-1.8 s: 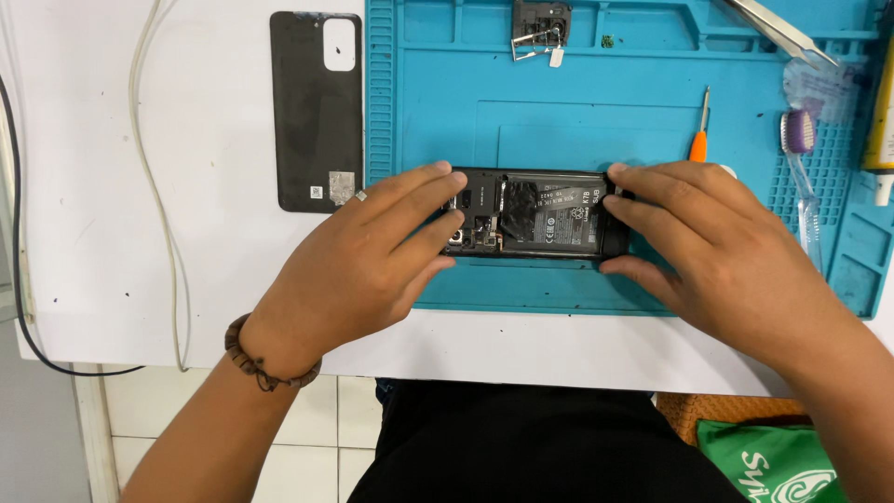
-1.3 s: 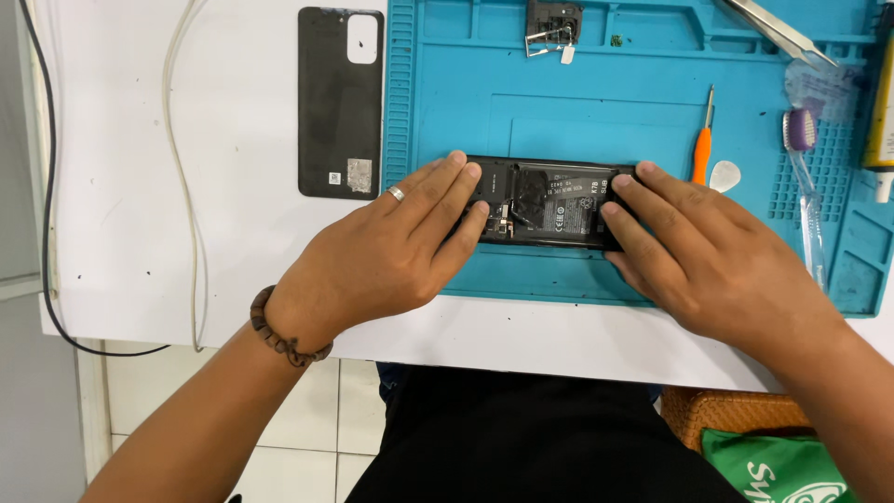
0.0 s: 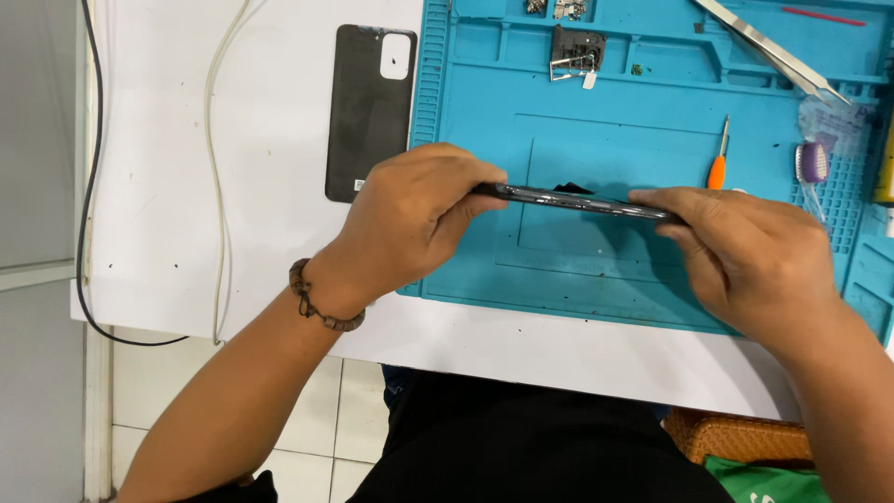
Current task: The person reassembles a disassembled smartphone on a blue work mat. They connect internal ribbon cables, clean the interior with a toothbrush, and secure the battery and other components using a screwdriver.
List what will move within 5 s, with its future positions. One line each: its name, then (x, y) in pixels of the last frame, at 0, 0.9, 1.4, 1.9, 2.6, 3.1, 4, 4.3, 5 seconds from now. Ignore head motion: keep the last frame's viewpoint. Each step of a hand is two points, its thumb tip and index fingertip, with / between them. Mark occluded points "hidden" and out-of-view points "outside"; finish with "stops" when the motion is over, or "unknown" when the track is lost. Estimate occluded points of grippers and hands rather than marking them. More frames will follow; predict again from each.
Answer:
black smartphone with exposed battery: (573, 203) (583, 231) (587, 231) (568, 235) (598, 230) (649, 244) (646, 262) (636, 264) (568, 246)
left hand: (497, 200)/(501, 179) (563, 249)/(574, 212) (563, 243)/(569, 224) (555, 234)/(562, 228) (581, 228)/(590, 225) (620, 246)/(634, 230) (613, 274)/(622, 256) (596, 276)/(605, 258) (543, 252)/(549, 239)
right hand: (665, 224)/(642, 198) (663, 246)/(640, 220) (648, 249)/(628, 214) (584, 229)/(578, 225) (600, 248)/(609, 215) (662, 262)/(664, 227) (665, 287)/(648, 236) (664, 288)/(656, 240) (567, 264)/(577, 220)

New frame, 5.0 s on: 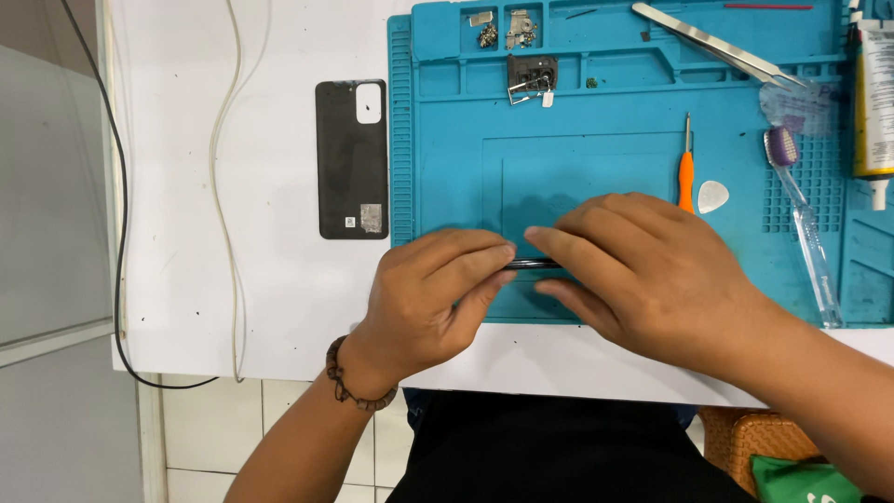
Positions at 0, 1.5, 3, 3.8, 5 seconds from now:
black smartphone with exposed battery: (531, 263) (581, 256) (614, 286) (596, 303) (545, 225)
left hand: (508, 270)/(511, 258) (556, 271)/(553, 254) (551, 281)/(567, 265) (586, 305)/(603, 295) (470, 230)/(461, 163)
right hand: (534, 278)/(537, 237) (580, 287)/(583, 239) (654, 309)/(675, 267) (616, 319)/(608, 286) (593, 263)/(609, 202)

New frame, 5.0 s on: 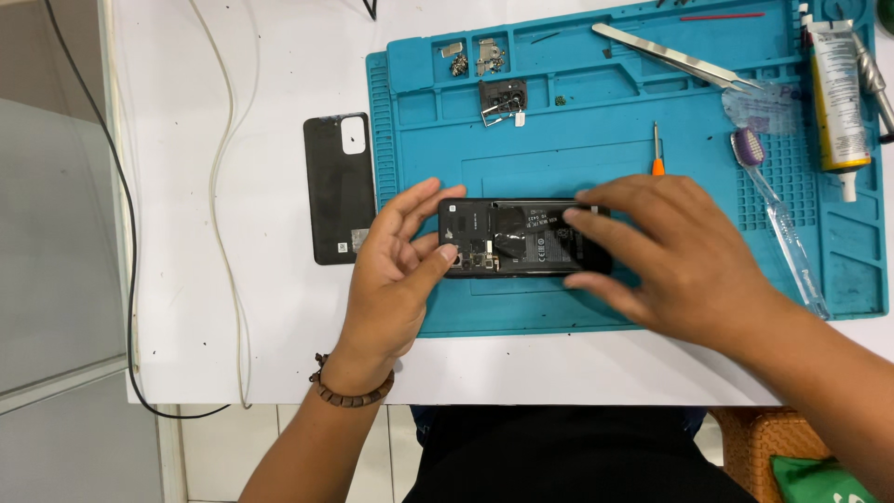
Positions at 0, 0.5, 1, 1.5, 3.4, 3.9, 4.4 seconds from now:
black smartphone with exposed battery: (525, 238) (525, 248) (568, 234) stops
orange-handled screwdriver: (658, 165) (651, 172) (720, 115) (713, 179) stops
clear toothbrush with purple head: (779, 221) (779, 221) (779, 221) (797, 191) outside stops
silver metal screwdriver: (873, 81) (873, 81) (873, 81) (873, 81) hidden (831, 72) (792, 108)
SIM card tray: (503, 110) (503, 110) (503, 110) (503, 110) (503, 110) (513, 117) (474, 144)
left hand: (451, 248)/(438, 185) (464, 242)/(468, 210) (516, 227)/(522, 200) (555, 238)/(533, 202) (497, 133)/(490, 111) (518, 121)/(506, 118) (464, 138)/(472, 138)
right hand: (571, 272)/(579, 213) (665, 192)/(666, 138) (733, 127)/(741, 102) (779, 226)/(800, 198) unknown

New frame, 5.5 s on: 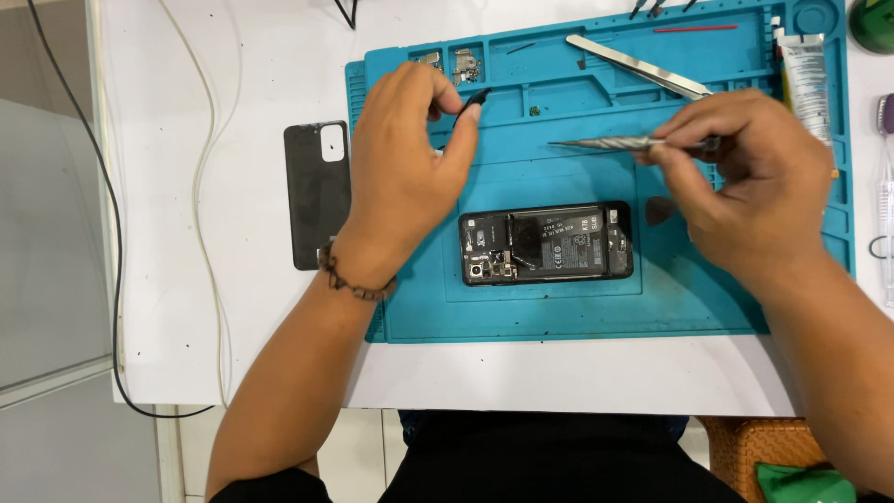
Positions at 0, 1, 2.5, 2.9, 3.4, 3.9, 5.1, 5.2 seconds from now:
silver metal screwdriver: (631, 142) (569, 155) (569, 155) (569, 155) (569, 155) (569, 155) (696, 141) (690, 143)
black camera lens cover: (472, 102) (484, 242) (480, 269) (479, 268) (479, 269) (479, 264) (488, 268) (488, 268)
left hand: (469, 109)/(452, 117) (494, 292)/(457, 232) (455, 267)/(453, 254) (454, 264)/(453, 259) (463, 289)/(456, 272) (483, 290)/(480, 268) (538, 77)/(535, 109) (542, 78)/(539, 101)
right hand: (655, 138)/(672, 138) (506, 236)/(501, 221) (494, 268)/(484, 252) (492, 265)/(482, 251) (505, 288)/(492, 263) (503, 287)/(490, 270) (706, 121)/(723, 127) (693, 130)/(716, 131)

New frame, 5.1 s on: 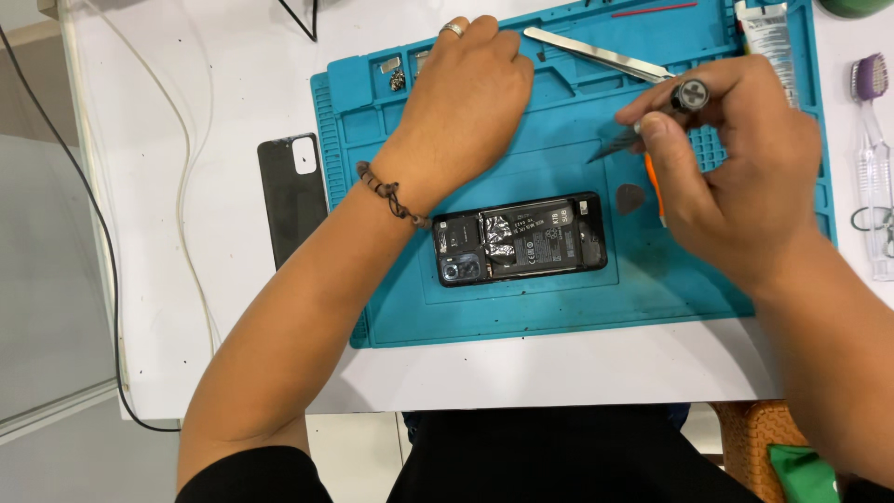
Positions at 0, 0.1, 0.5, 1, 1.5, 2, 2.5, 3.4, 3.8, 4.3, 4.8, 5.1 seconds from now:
black smartphone with exposed battery: (520, 239) (520, 239) (520, 239) (520, 239) (520, 239) (515, 241) (513, 242) (499, 248) (495, 248) (487, 248) (485, 246) (469, 252)
silver metal screwdriver: (643, 129) (638, 130) (635, 120) (536, 181) (510, 209) (476, 187) (470, 192) (471, 205) hidden hidden hidden hidden
tiny screw: hidden hidden hidden (458, 223) (443, 212) hidden hidden hidden hidden hidden hidden hidden
left hand: (499, 73)/(499, 105) (502, 74)/(502, 97) (464, 186)/(460, 175) (444, 225)/(431, 184) (436, 213)/(418, 183) (457, 236)/(467, 189) (458, 236)/(472, 186) (464, 229)/(458, 175) (463, 235)/(457, 172) (460, 233)/(458, 173) (463, 230)/(464, 176) (456, 233)/(467, 175)
right hand: (655, 107)/(671, 112) (643, 117)/(665, 116) (623, 119)/(683, 57) (552, 186)/(608, 132) (541, 234)/(585, 207) (486, 208)/(489, 161) (482, 212)/(477, 168) (453, 225)/(495, 190) (454, 205)/(496, 196) (436, 215)/(486, 208) (466, 209)/(467, 194) (435, 217)/(481, 213)

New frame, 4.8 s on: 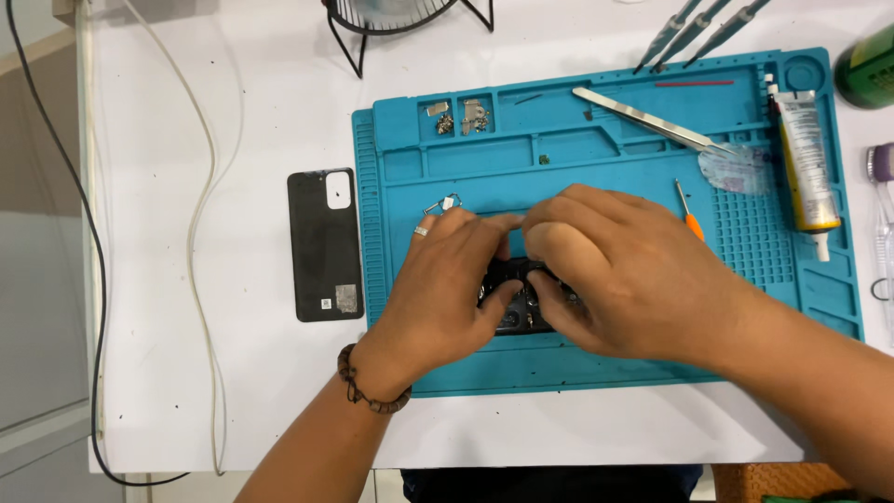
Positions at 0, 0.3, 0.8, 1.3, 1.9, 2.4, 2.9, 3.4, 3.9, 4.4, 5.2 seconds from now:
black smartphone with exposed battery: (538, 299) (524, 306) (531, 311) (588, 299) (588, 299) (588, 299) (588, 299) (588, 299) (576, 302) (544, 309) (531, 303)
silver metal screwdriver: hidden hidden hidden (752, 224) (720, 219) (744, 203) (704, 255) (699, 259) (587, 282) (548, 288) hidden
left hand: (519, 283)/(523, 229) (511, 285)/(525, 227) (528, 280)/(531, 229) (528, 242)/(531, 216) (533, 141)/(527, 170) (577, 160)/(576, 179) (559, 250)/(570, 267) (559, 251)/(569, 263) (540, 300)/(544, 296) (519, 324)/(523, 306) (514, 316)/(519, 284)
right hand: (537, 266)/(545, 252) (512, 274)/(559, 273) (534, 274)/(535, 284) (709, 223)/(794, 199) (683, 222)/(729, 200) (730, 208)/(805, 178) (697, 265)/(785, 247) (692, 271)/(786, 253) (585, 292)/(598, 283) (537, 302)/(548, 283) (512, 322)/(558, 309)

